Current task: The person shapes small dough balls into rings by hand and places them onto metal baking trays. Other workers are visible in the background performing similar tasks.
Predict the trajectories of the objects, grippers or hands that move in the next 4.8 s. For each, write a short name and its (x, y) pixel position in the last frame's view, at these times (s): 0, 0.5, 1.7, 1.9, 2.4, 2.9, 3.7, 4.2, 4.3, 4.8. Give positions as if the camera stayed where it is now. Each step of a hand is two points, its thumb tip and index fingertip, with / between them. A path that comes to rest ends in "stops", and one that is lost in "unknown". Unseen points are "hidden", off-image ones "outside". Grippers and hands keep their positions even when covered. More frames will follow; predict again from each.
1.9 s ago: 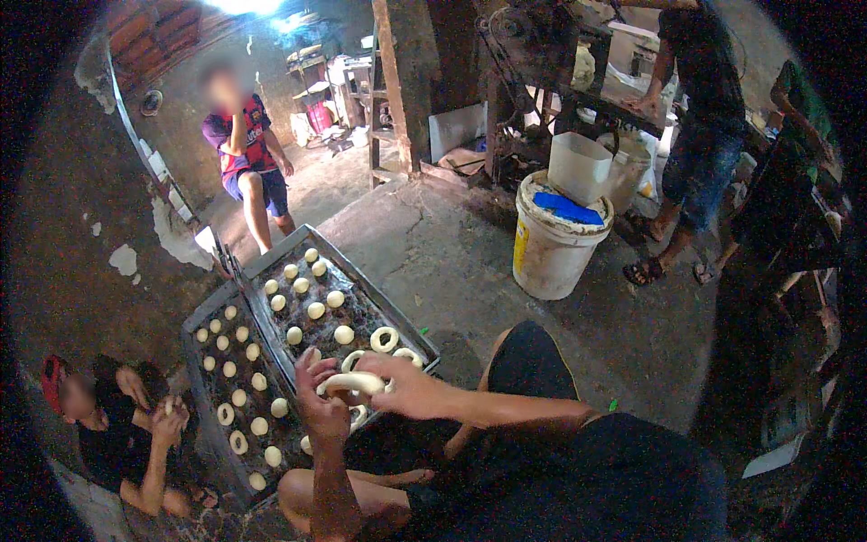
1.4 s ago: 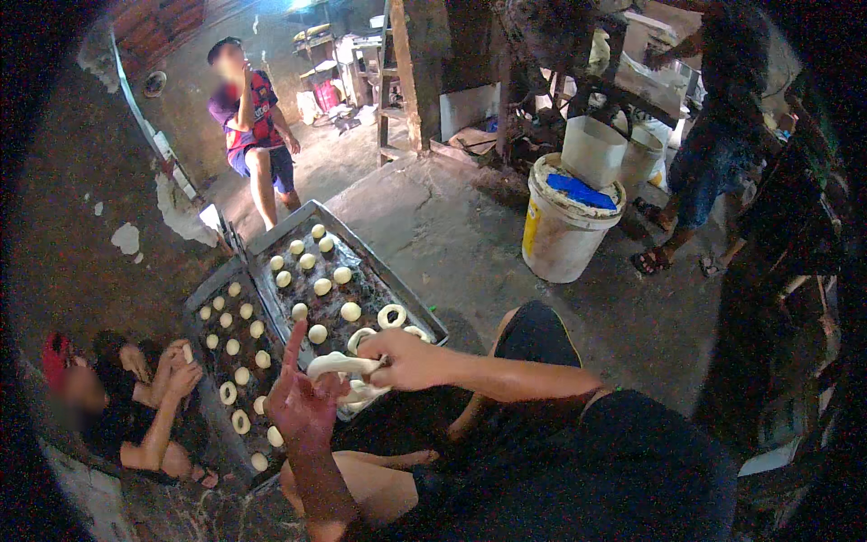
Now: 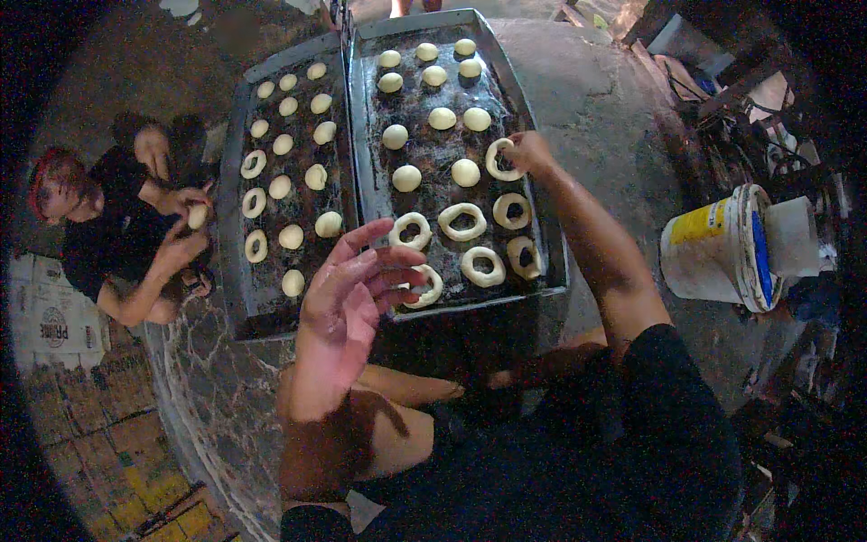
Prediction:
pale dough piece: (466, 172) (464, 175) (525, 333) (525, 370) (448, 250) (463, 167) (463, 175) stops
pale dough piece: (406, 178) (406, 178) (406, 178) (406, 178) (406, 178) (406, 178) (409, 222) (498, 302) (514, 303) (471, 303)
left hand: (366, 252)/(387, 224) (394, 250)/(402, 227) (456, 326)/(450, 240) (470, 364)/(485, 270) (311, 278)/(351, 220) (314, 258)/(346, 224) (407, 257)/(386, 217) (513, 355)/(500, 266) (524, 372)/(519, 268) (464, 351)/(468, 265)
right hand: (503, 152)/(505, 145) (456, 186)/(459, 170) (531, 391)/(518, 326) (540, 342)/(549, 252) (498, 208)/(485, 199) (455, 156)/(459, 151) (427, 239)/(432, 187) (532, 365)/(567, 312) (555, 349)/(577, 306) (542, 410)/(553, 327)

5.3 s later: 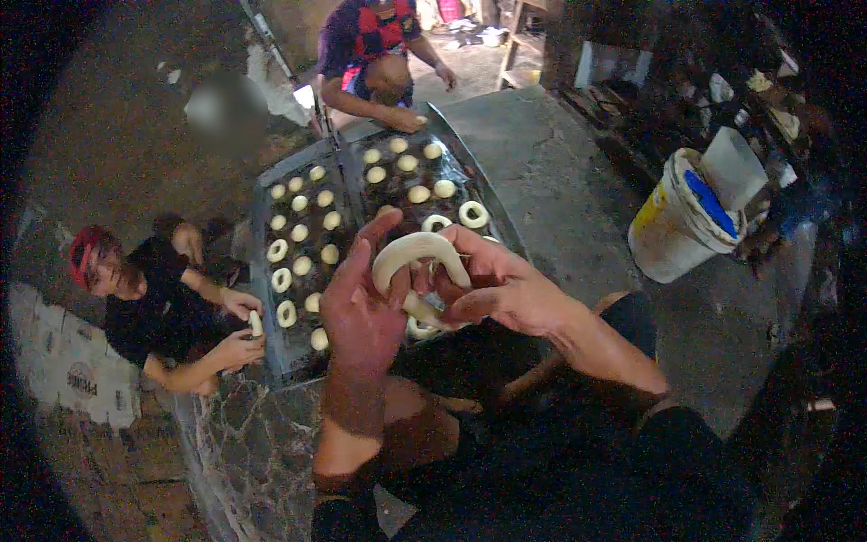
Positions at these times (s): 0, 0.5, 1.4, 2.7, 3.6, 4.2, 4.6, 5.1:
pale dough piece: (420, 268) (379, 220) (387, 247) stops
pale dough piece: (386, 213) (384, 213) (379, 213) (521, 266) (426, 249) (367, 236) (383, 197) (373, 216)
left hand: (362, 254)/(391, 231) (286, 221)/(327, 198) (304, 255)/(314, 244) (510, 268)/(500, 229) (396, 241)/(400, 198) (318, 222)/(347, 202) (298, 244)/(320, 234) (308, 251)/(325, 243)
right hand: (474, 298)/(438, 238) (402, 203)/(386, 197) (384, 216)/(383, 206) (522, 272)/(538, 226) (468, 287)/(446, 258) (409, 228)/(402, 208) (379, 186)/(381, 180) (391, 200)/(397, 192)

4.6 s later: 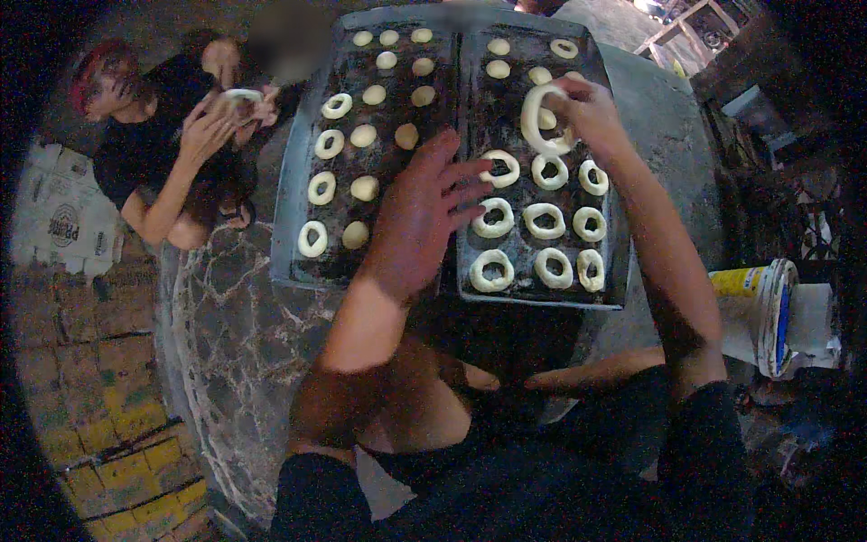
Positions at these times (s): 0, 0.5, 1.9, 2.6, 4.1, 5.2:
pale dough piece: (546, 119) (493, 121) stops
pale dough piece: (545, 118) (533, 116) (616, 292) (652, 273) (541, 129) (541, 129)
pale dough piece: (578, 130) (578, 130) (578, 130) (578, 130) (573, 163) (679, 301)
left hand: (433, 136)/(461, 130) (450, 156)/(466, 148) (635, 305)/(665, 228) (644, 299)/(668, 224) (555, 215)/(543, 185) (609, 285)/(639, 229)
right hand: (546, 103)/(546, 95) (513, 110)/(522, 105) (635, 336)/(644, 315) (701, 370)/(696, 311) (574, 155)/(583, 130) (683, 378)/(693, 327)

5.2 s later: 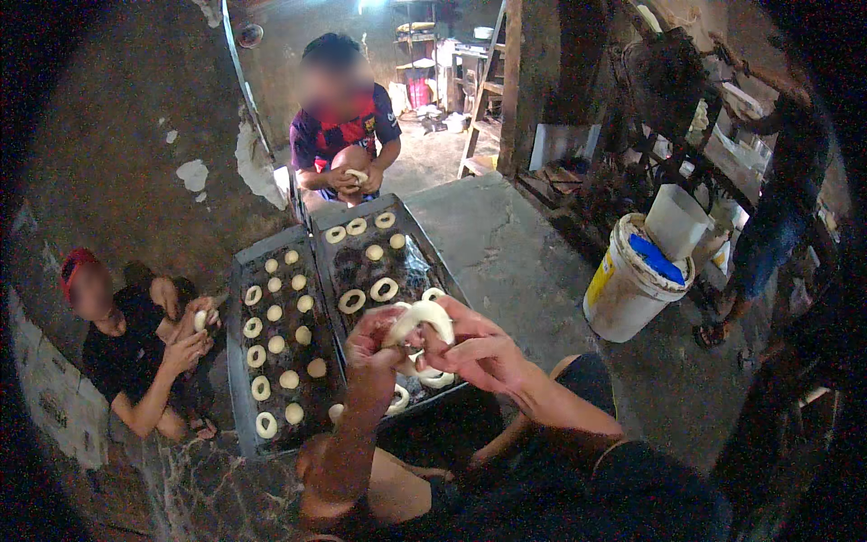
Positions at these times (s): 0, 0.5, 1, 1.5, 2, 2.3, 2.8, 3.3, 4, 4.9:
pale dough piece: (421, 325) (392, 317) (373, 337) (407, 279) stops
pale dough piece: hidden hidden hidden hidden (312, 375) (339, 415) (375, 397) (449, 356) (448, 338) (350, 358)
left hand: (403, 348)/(400, 310) (333, 318)/(360, 302) (333, 337)/(346, 312) (294, 345)/(321, 327) (296, 345)/(305, 338) (317, 390)/(315, 384) (313, 383)/(312, 375) (435, 362)/(420, 339) (421, 359)/(410, 313) (281, 362)/(314, 349)
right hand: (451, 357)/(428, 330) (433, 352)/(399, 312) (408, 331)/(388, 305) (400, 266)/(405, 268) (425, 272)/(432, 264) (429, 299)/(419, 292) (533, 393)/(527, 383) (449, 371)/(457, 339) (477, 365)/(457, 337) (360, 326)/(352, 330)

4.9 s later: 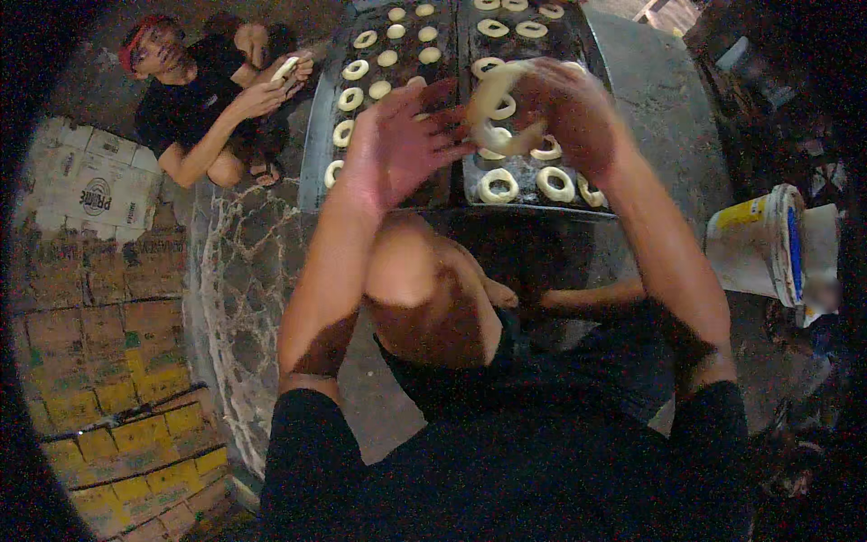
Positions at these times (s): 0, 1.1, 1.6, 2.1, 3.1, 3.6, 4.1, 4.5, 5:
pale dough piece: (504, 111) (422, 174) stops
pale dough piece: hidden (450, 88) (555, 138) (454, 139) (384, 180) (380, 173) stops
pale dough piece: (422, 123) (422, 123) (422, 123) (422, 123) (422, 123) (421, 125) (565, 103) (670, 175) (673, 190)
left hand: (401, 86)/(452, 86) (434, 102)/(431, 72) (544, 131)/(528, 62) (436, 111)/(450, 53) (383, 176)/(386, 167) (427, 133)/(420, 124) (535, 115)/(534, 61) (641, 175)/(640, 136) (639, 203)/(640, 131)
right hand: (535, 77)/(517, 80) (444, 114)/(461, 68) (550, 176)/(551, 161) (500, 146)/(470, 88) (622, 253)/(619, 229) (606, 262)/(599, 230) (555, 153)/(573, 113) (645, 173)/(665, 139) (659, 179)/(666, 159)

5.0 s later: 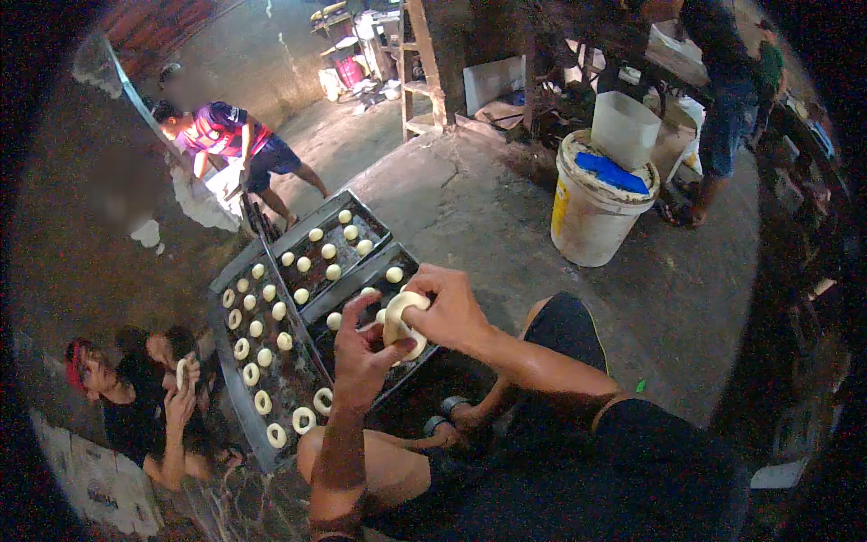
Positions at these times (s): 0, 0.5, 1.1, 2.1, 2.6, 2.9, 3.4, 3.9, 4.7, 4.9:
pale dough piece: (404, 325) (380, 316) (316, 316) (310, 368) (306, 367) (306, 367) (306, 367) (306, 367) hidden hidden
pale dough piece: (438, 325) (438, 325) (438, 325) (438, 325) (388, 324) (368, 297) (399, 310) (393, 314) (333, 312) (367, 297)
left hand: (405, 347)/(373, 301) (355, 319)/(355, 282) (270, 296)/(300, 316) (304, 363)/(288, 356) (279, 322)/(281, 316) (374, 306)/(369, 285) (390, 315)/(380, 288) (374, 331)/(362, 288) (266, 315)/(294, 298) (301, 312)/(313, 310)
right hand: (399, 323)/(398, 301) (393, 306)/(362, 239) (336, 289)/(323, 277) (442, 306)/(441, 293) (392, 322)/(390, 298) (383, 305)/(379, 263) (404, 329)/(405, 277) (408, 319)/(387, 292) (341, 252)/(348, 267) (366, 283)/(367, 285)

